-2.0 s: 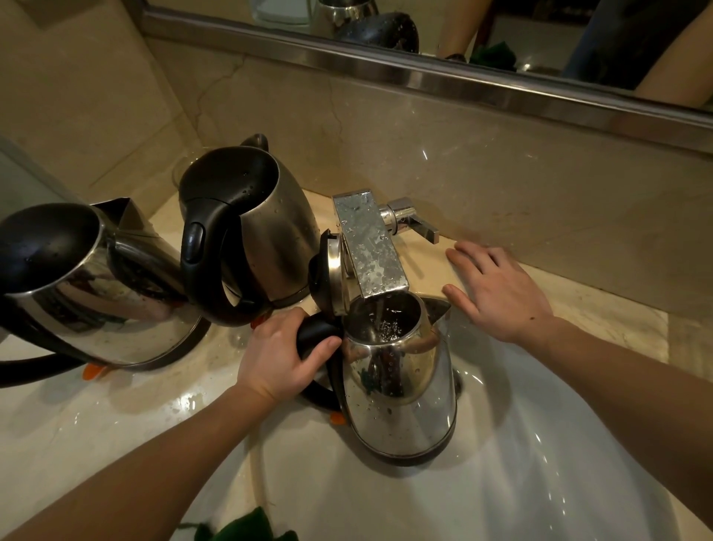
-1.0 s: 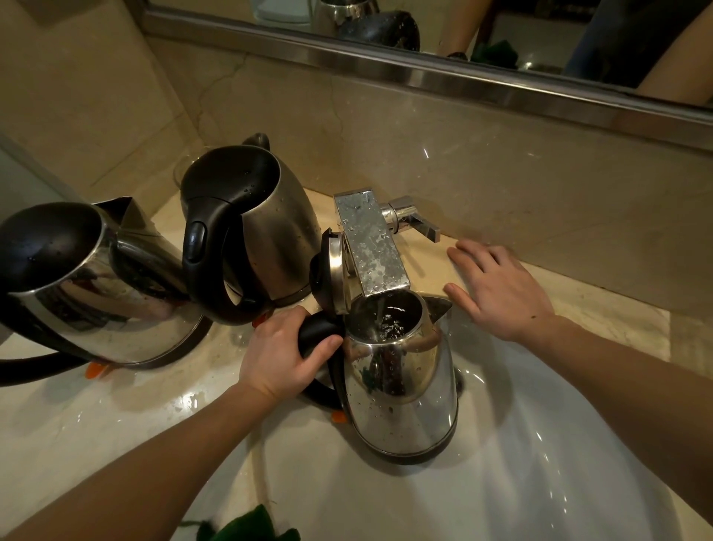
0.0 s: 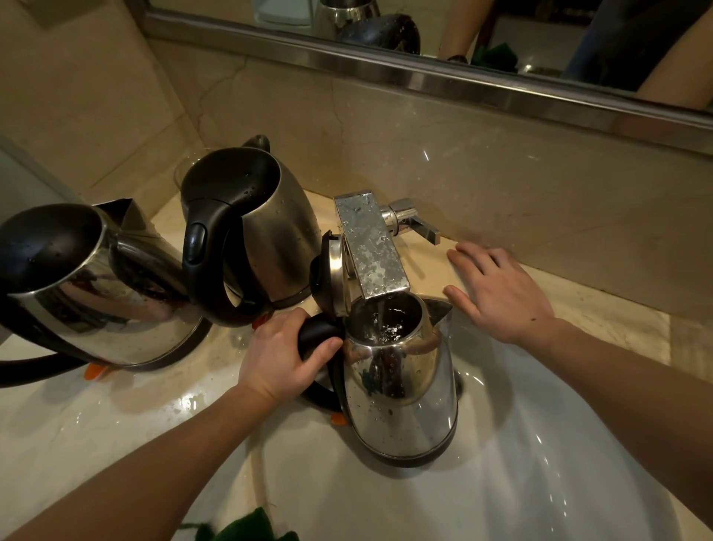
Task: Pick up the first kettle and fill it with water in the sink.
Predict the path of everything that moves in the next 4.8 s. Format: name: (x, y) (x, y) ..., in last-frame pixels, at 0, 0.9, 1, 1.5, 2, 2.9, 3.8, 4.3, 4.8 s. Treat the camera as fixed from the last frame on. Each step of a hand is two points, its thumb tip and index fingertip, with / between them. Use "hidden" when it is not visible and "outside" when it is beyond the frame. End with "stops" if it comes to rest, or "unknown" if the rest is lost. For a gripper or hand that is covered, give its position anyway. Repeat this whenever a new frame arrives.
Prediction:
right hand: (447, 284)/(456, 256) (447, 284)/(454, 256) (448, 283)/(455, 255) (447, 284)/(455, 255) (448, 283)/(455, 254) (463, 244)/(448, 250) (461, 209)/(426, 219) (446, 214)/(422, 221) (465, 301)/(428, 319)

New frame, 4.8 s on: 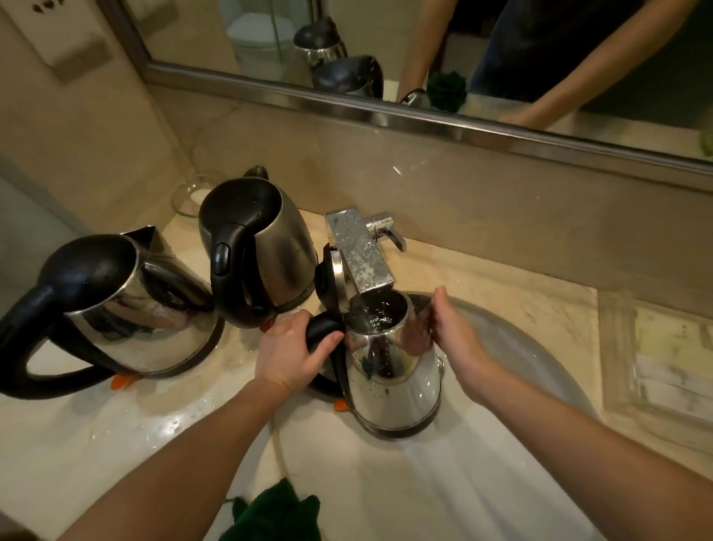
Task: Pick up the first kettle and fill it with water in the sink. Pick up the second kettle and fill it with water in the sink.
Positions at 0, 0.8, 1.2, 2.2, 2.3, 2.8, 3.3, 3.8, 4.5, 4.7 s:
shiny steel kettle with black handle: (385, 359) (396, 369) (396, 423) (285, 407) (241, 421) outside outside outside outside outside
left hand: (338, 329)/(319, 326) (324, 321)/(345, 349) (332, 353)/(346, 412) outside/(36, 492) outside outside outside outside outside outside
right hand: (438, 290)/(410, 307) (449, 293)/(412, 315) (481, 300)/(489, 291) (366, 211)/(358, 265) (275, 215)/(304, 266) outside outside outside outside outside

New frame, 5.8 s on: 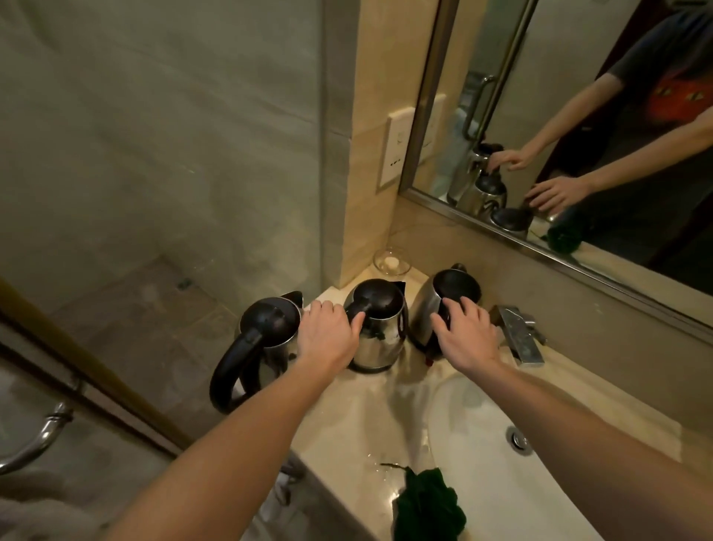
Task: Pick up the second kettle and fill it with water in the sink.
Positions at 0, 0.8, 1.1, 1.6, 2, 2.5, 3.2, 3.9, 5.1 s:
shiny steel kettle with black handle: (374, 323) (381, 329) (383, 338) (383, 355) (469, 399) (529, 445) (515, 412) (517, 409) (501, 417)
left hand: (360, 309)/(336, 316) (364, 315)/(360, 327) (363, 314)/(363, 322) (347, 301)/(352, 318) (466, 366)/(437, 354) (516, 411)/(488, 401) (499, 384)/(478, 380) (504, 385)/(480, 379) (484, 392)/(470, 386)
right hand: (435, 311)/(446, 296) (450, 324)/(458, 308) (459, 331)/(468, 317) (477, 301)/(467, 314) (549, 325)/(508, 341) (593, 375)/(567, 381) (556, 332)/(530, 336) (558, 336)/(536, 335) (542, 354)/(522, 361)

